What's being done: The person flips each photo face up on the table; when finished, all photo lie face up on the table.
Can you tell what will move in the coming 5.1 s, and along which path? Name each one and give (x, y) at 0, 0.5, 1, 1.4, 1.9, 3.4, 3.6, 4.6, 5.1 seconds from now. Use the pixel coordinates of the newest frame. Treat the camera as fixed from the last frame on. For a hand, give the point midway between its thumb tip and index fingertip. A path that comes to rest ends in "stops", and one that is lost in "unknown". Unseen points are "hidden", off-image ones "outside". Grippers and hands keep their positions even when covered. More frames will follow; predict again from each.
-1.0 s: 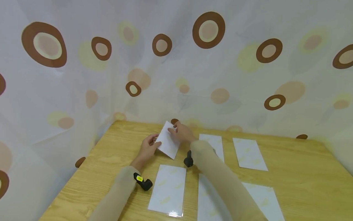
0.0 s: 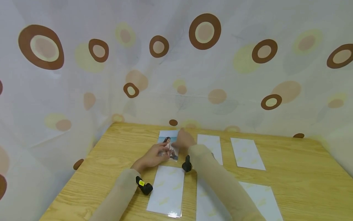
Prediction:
left hand: (173, 151) (175, 146) (194, 148) (209, 153) (209, 152) (208, 140) (212, 136) (218, 149) (215, 155)
right hand: (181, 135) (194, 131) (211, 132) (214, 140) (214, 142) (212, 136) (212, 130) (221, 142) (218, 147)

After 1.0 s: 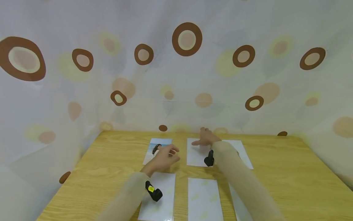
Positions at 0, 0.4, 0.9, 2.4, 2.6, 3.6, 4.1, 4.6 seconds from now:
photo of person in red sweater: (199, 152) (200, 152) (200, 152) (199, 146) (201, 144) (202, 147) (199, 151) (199, 151)
left hand: (183, 152) (198, 156) (198, 155) (196, 142) (201, 139) (207, 151) (204, 157) (207, 155)
right hand: (200, 134) (204, 142) (203, 144) (201, 138) (201, 133) (210, 144) (208, 149) (211, 146)

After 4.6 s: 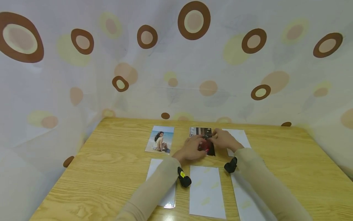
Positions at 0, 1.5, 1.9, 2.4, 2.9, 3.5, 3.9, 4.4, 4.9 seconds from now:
photo of man in white coat: (239, 139) (239, 143) (239, 143) (239, 143) (241, 142) (241, 139) (244, 144) (238, 147) (238, 146)
left hand: (209, 145) (237, 151) (237, 151) (236, 149) (236, 140) (249, 132) (248, 145) (242, 151) (236, 142)
right hand: (214, 136) (240, 135) (240, 134) (244, 132) (247, 124) (242, 125) (250, 131) (250, 139) (242, 136)

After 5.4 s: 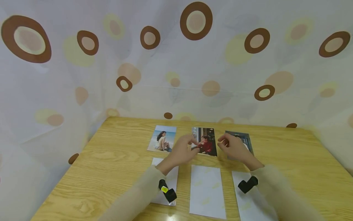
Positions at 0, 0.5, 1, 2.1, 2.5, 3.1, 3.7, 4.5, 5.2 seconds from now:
photo of motorcyclist: (165, 182) (165, 182) (161, 181) (159, 178) (159, 177) (154, 173) (160, 178) (157, 185) (157, 183)
left hand: (202, 146) (170, 161) (163, 171) (158, 163) (159, 160) (161, 148) (169, 165) (164, 173) (171, 169)
right hand: (221, 142) (191, 158) (174, 166) (173, 164) (170, 168) (168, 157) (168, 165) (173, 171) (187, 170)

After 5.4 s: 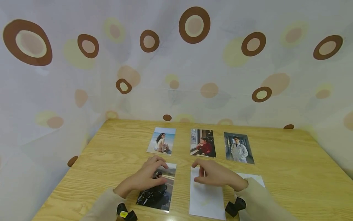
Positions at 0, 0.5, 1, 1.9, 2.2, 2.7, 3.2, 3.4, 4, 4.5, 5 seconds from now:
photo of beach yoga pose: (206, 192) (206, 192) (207, 192) (204, 189) (204, 189) (200, 186) (212, 187) (212, 190) (207, 197) (207, 198) (207, 188)
left hand: (173, 172) (184, 175) (199, 180) (198, 171) (200, 167) (205, 159) (209, 171) (207, 173) (206, 183) (204, 181) (219, 181)
right hand: (196, 171) (212, 174) (213, 176) (213, 171) (211, 174) (213, 161) (215, 162) (214, 165) (216, 169) (215, 173) (225, 170)

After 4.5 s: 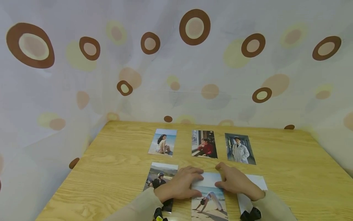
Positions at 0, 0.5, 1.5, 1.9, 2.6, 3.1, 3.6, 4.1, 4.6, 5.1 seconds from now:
photo of beach yoga pose: (209, 198) (209, 187) stops
photo with golden brown scene: (251, 200) (251, 200) (258, 200) (259, 200) (261, 195) (263, 195) (270, 196) (267, 197) (257, 198) (257, 198)
left hand: (206, 182) (221, 182) (256, 209) (253, 207) (249, 180) (258, 174) (269, 179) (262, 194) (254, 199) (254, 198)
right hand: (216, 174) (227, 171) (256, 183) (257, 182) (260, 175) (261, 176) (266, 165) (266, 177) (259, 179) (260, 177)

